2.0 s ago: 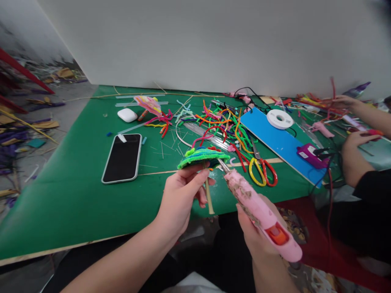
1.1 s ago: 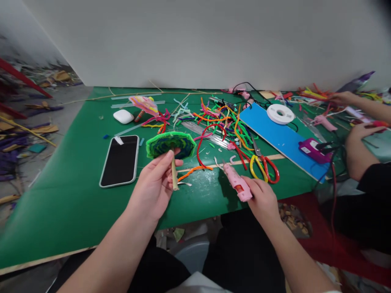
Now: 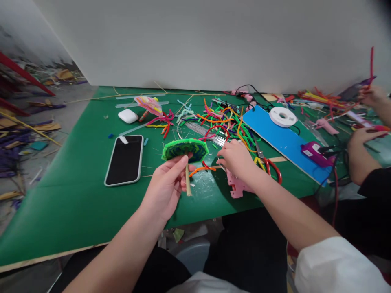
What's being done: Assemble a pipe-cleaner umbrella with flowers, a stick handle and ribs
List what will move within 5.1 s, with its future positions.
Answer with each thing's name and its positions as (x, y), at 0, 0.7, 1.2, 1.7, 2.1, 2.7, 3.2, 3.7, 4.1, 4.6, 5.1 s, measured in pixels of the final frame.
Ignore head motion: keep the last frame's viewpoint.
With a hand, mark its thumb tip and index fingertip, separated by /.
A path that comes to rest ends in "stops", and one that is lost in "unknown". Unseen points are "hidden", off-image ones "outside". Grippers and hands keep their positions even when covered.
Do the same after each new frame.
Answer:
green and blue pipe-cleaner umbrella: (185, 152) (177, 148) (173, 143) (176, 145) (177, 146) (180, 147) stops
short white ribbon strip: (219, 164) (214, 164) (209, 169) (208, 161) hidden hidden hidden hidden hidden hidden hidden
left hand: (190, 157)/(191, 159) (183, 154)/(185, 155) (181, 153)/(182, 150) (185, 157)/(185, 152) (186, 156)/(186, 152) (188, 157)/(187, 158) stops
right hand: (218, 160)/(221, 160) (210, 154)/(204, 147) (202, 156)/(202, 155) (206, 155)/(206, 154) (208, 152)/(207, 148) (203, 153)/(210, 151) stops

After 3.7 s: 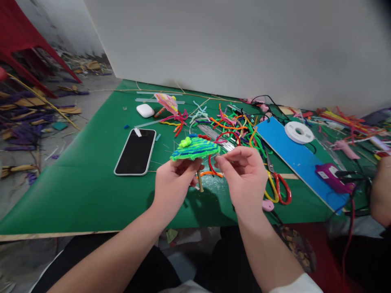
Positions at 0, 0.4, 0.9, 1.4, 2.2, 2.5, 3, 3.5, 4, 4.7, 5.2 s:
green and blue pipe-cleaner umbrella: (195, 150) (195, 150) (195, 151) (196, 150) (195, 150) (196, 150) (197, 151) (196, 150) (197, 151) (181, 135) (186, 142)
short white ribbon strip: hidden hidden hidden hidden hidden hidden hidden hidden hidden (163, 154) (209, 162)
left hand: (202, 160)/(200, 162) (202, 160)/(199, 161) (203, 161)/(200, 162) (202, 162)/(200, 162) (203, 161)/(200, 161) (202, 161)/(199, 163) (204, 162)/(201, 162) (203, 161)/(201, 161) (203, 163)/(202, 161) (185, 145)/(188, 142) (191, 153)/(189, 151)
right hand: (218, 158)/(227, 156) (218, 160)/(225, 158) (219, 160)/(227, 157) (218, 159)/(226, 157) (221, 159)/(218, 160) (221, 159)/(218, 161) (220, 159)/(217, 160) (219, 158)/(216, 160) (218, 158)/(216, 160) (221, 159)/(215, 161) (216, 155)/(199, 162)

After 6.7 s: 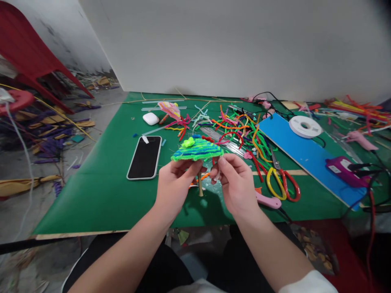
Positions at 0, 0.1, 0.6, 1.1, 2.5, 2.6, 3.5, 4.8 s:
green and blue pipe-cleaner umbrella: (197, 151) (197, 151) (199, 152) (201, 154) (202, 155) (201, 155) (202, 154) (187, 145)
short white ribbon strip: (219, 169) (218, 169) (217, 168) (218, 169) (218, 169) (217, 169) (220, 169) (206, 160)
left hand: (202, 162)/(201, 159) (202, 163)/(201, 158) (204, 164)/(201, 161) (206, 166)/(205, 162) (208, 167)/(206, 164) (207, 166)/(205, 163) (207, 166)/(206, 162) (193, 157)/(191, 154)
right hand: (219, 159)/(218, 160) (219, 159)/(218, 161) (220, 164)/(219, 160) (222, 163)/(221, 163) (221, 163)/(220, 163) (221, 163)/(219, 164) (223, 162)/(221, 164) (201, 178)/(208, 184)

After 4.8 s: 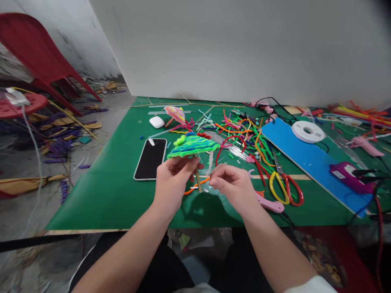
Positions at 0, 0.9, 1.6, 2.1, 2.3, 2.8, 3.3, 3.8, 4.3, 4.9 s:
green and blue pipe-cleaner umbrella: (193, 147) (194, 146) (200, 152) (201, 154) stops
short white ribbon strip: (211, 162) (210, 158) (222, 164) (224, 166) (224, 167) hidden hidden hidden hidden hidden
left hand: (199, 159)/(197, 157) (198, 156)/(198, 155) (205, 161)/(203, 159) (206, 164)/(204, 164) (206, 164)/(204, 164) (205, 164)/(201, 163) (206, 166)/(201, 162) (206, 166)/(202, 165) stops
right hand: (206, 179)/(212, 185) (216, 165)/(219, 155) (224, 164)/(224, 159) (228, 165)/(225, 160) (227, 164)/(227, 159) (228, 163)/(226, 153) (229, 163)/(225, 155) stops

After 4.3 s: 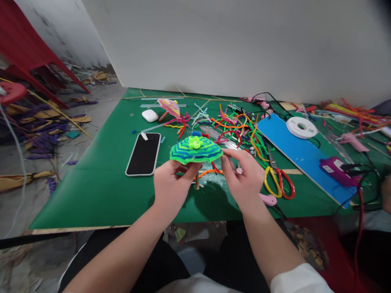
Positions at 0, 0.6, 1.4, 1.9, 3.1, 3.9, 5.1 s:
green and blue pipe-cleaner umbrella: (195, 151) (195, 150) (193, 146) (187, 140) (209, 132) (182, 133) (187, 132)
pink hot glue gun: (266, 199) (266, 199) (266, 199) (266, 199) (266, 199) (247, 189) (273, 224)
short white ribbon strip: hidden hidden (216, 164) (208, 158) (189, 144) (161, 146) (185, 152)
left hand: (199, 163)/(197, 162) (198, 161)/(196, 161) (198, 156)/(195, 154) (191, 152)/(189, 152) (168, 145)/(176, 151) (186, 146)/(187, 145) (189, 152)/(188, 147)
right hand: (223, 159)/(220, 153) (223, 157)/(220, 152) (215, 159)/(211, 165) (204, 169)/(199, 177) (203, 160)/(201, 160) (235, 184)/(232, 171) (253, 211)/(256, 204)

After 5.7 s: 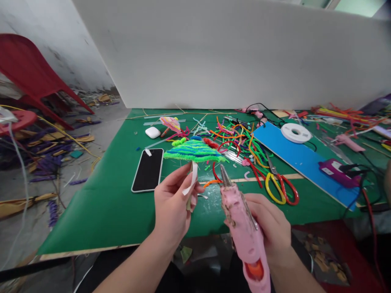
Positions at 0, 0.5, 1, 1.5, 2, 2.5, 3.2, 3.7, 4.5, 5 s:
green and blue pipe-cleaner umbrella: (194, 152) (195, 153) (195, 153) (196, 152) (195, 153) (195, 153) (196, 153) (191, 150) (171, 142) (171, 140)
pink hot glue gun: (243, 230) (243, 229) (243, 228) (244, 226) (244, 226) (244, 226) (244, 225) (258, 206) (241, 192) (243, 195)
short white ribbon strip: (192, 178) (195, 180) (195, 180) (197, 180) (197, 180) (197, 180) (197, 179) (191, 174) (170, 156) (171, 156)
left hand: (196, 173)/(193, 163) (197, 174)/(194, 165) (197, 174)/(193, 165) (197, 174)/(194, 165) (197, 174)/(194, 165) (197, 174)/(194, 165) (197, 173)/(194, 165) (194, 170)/(191, 162) (176, 159)/(175, 155) (176, 157)/(175, 153)
right hand: (242, 215)/(235, 213) (242, 213)/(235, 211) (242, 211)/(235, 211) (242, 211)/(236, 213) (239, 211)/(237, 216) (239, 212)/(237, 215) (238, 211)/(232, 207) (244, 201)/(248, 192) (251, 204)/(245, 188) (196, 201)/(194, 195)

